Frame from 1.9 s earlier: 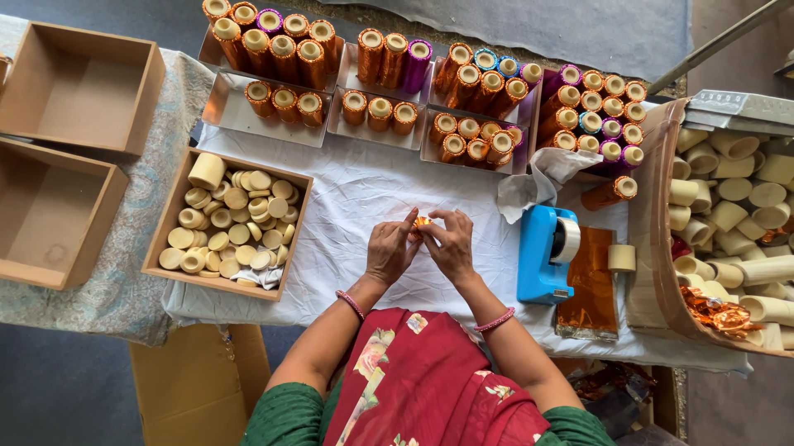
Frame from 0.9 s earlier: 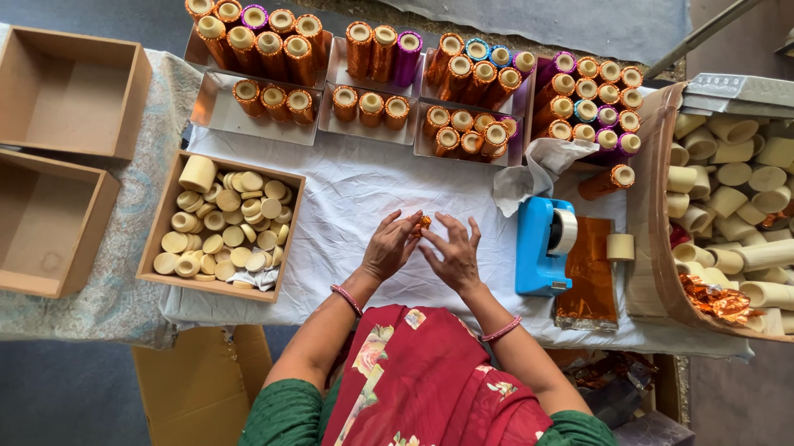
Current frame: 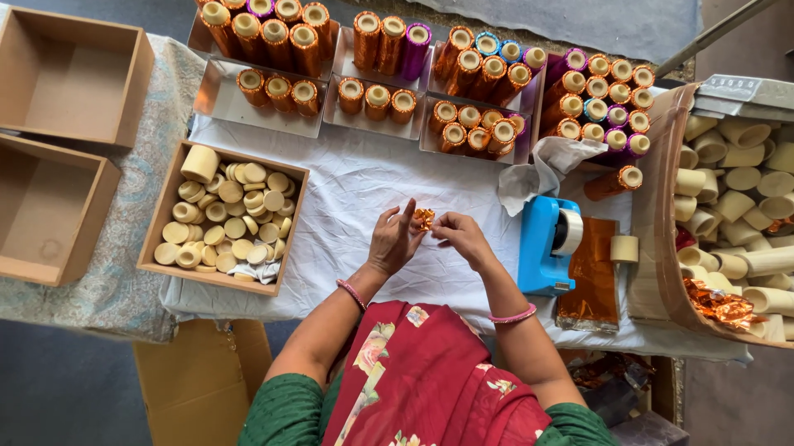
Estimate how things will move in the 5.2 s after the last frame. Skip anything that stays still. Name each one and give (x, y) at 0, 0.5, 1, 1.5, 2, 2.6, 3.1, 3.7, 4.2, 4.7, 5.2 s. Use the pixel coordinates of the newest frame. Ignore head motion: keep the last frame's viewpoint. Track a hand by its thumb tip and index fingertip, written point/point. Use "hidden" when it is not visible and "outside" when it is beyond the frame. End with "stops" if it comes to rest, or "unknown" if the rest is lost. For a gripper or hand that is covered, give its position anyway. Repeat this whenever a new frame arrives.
orange foil-wrapped tube: (422, 222) (425, 218) (426, 218) (424, 218) (425, 219) (447, 219) (413, 224) (414, 223) (415, 220) stops
left hand: (423, 232)/(409, 196) (421, 231)/(414, 201) (424, 233)/(424, 205) (422, 236)/(426, 218) (428, 231)/(426, 221) (442, 235)/(435, 194) (419, 238)/(413, 210) (418, 237)/(411, 211) (417, 238)/(414, 203) (412, 233)/(413, 205) (416, 230)/(411, 203)
right hand: (435, 227)/(434, 228) (427, 223)/(429, 233) (426, 226)/(432, 236) (428, 229)/(436, 250) (436, 260)/(441, 257) (449, 233)/(463, 209) (411, 245)/(420, 233) (411, 241)/(418, 236) (427, 236)/(435, 234) (412, 237)/(414, 227) (416, 235)/(417, 225)

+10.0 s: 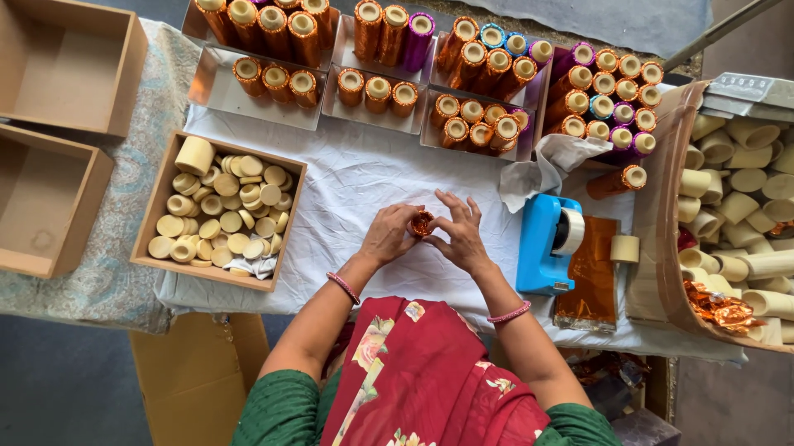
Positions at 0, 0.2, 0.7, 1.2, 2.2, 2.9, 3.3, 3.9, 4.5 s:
left hand: (418, 236)/(422, 210) (419, 235)/(421, 216) (423, 220)/(425, 210) (419, 219)/(421, 215) (422, 224)/(421, 213) (416, 222)/(417, 211) (415, 212)/(415, 201) (290, 189)/(276, 173) (407, 221)/(410, 216)
right hand: (425, 240)/(430, 229) (424, 241)/(424, 229) (430, 219)/(438, 210) (426, 224)/(433, 215) (421, 242)/(426, 232) (419, 239)/(423, 226) (412, 244)/(419, 223) (419, 245)/(430, 221) (420, 236)/(425, 214)

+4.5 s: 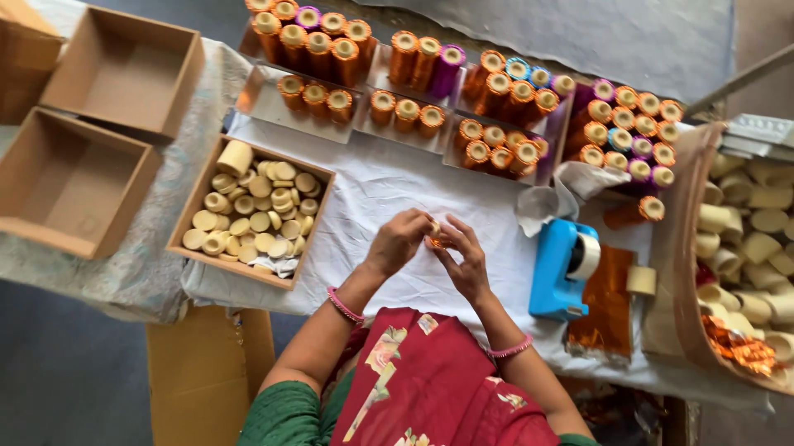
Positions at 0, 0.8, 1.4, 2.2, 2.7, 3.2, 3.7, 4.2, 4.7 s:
orange foil-wrapped tube: (435, 240) (437, 235) (436, 232) (440, 233) (439, 240) (379, 205) (270, 106) (254, 40) (256, 17)
small round cream cap: (433, 227) (440, 230) (440, 228) (442, 229) (442, 237) (382, 202) (271, 100) (254, 33) (255, 10)
left hand: (426, 231)/(428, 225) (441, 249)/(438, 218) (441, 248)/(438, 217) (438, 256)/(435, 207) (441, 250)/(436, 219) (395, 207)/(378, 185) (298, 117)/(271, 100) (287, 78)/(270, 50) (285, 64)/(273, 37)
right hand: (437, 247)/(442, 226) (440, 241)/(442, 234) (441, 243)/(442, 234) (432, 252)/(450, 215) (454, 239)/(472, 216) (455, 242)/(461, 230) (447, 247)/(450, 238) (441, 234)/(446, 225) (442, 239)/(448, 232)

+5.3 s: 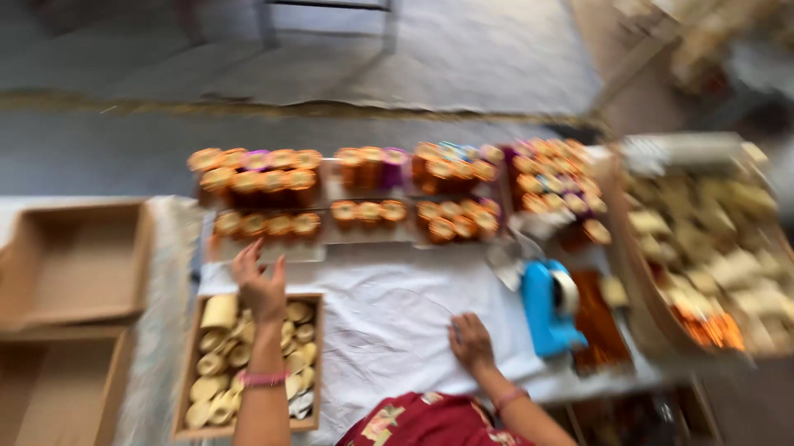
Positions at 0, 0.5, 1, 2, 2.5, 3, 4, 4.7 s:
short bare cream tube: hidden hidden hidden (423, 329) (394, 331) (405, 318) (425, 317) (432, 322)
white wiping cloth: (509, 260) (509, 260) (509, 260) (491, 268) (462, 299) (435, 319) (446, 317) (437, 323)
left hand: (282, 257)/(260, 240) (366, 325)/(347, 306) (370, 324)/(346, 296) (424, 320)/(423, 308) (392, 322)/(393, 314) (401, 305)/(405, 308) (411, 299)/(413, 303) (412, 306)/(421, 320)
right hand: (451, 329)/(454, 320) (506, 304)/(505, 297) (608, 259)/(630, 253) (475, 264)/(492, 243) (452, 298)/(454, 291) (429, 353)/(423, 334) (445, 301)/(434, 299) (441, 342)/(426, 341)

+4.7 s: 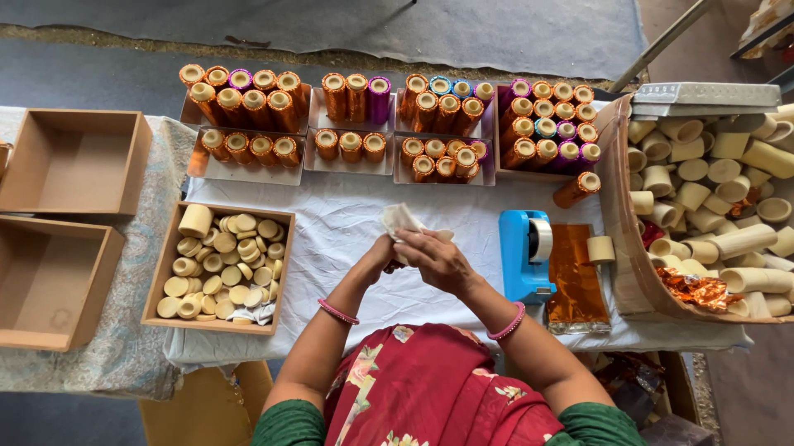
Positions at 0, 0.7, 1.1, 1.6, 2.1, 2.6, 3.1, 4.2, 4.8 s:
white wiping cloth: (406, 225) (432, 256) (423, 251) (435, 244) (423, 244) (406, 234) (438, 250) (431, 243) (417, 256)
left hand: (398, 230)/(407, 244) (418, 229)/(409, 220) (392, 216)/(396, 222) (400, 220)/(399, 222) (409, 222)/(407, 222) (393, 215)/(404, 223) (409, 222)/(411, 229) (444, 234)/(438, 226) (488, 371)/(525, 345)
right hand: (415, 249)/(397, 244) (427, 243)/(417, 231) (422, 256)/(424, 239) (431, 236)/(422, 214) (422, 244)/(415, 221) (404, 251)/(402, 237) (429, 220)/(419, 211) (434, 244)/(435, 234) (426, 259)/(419, 250)

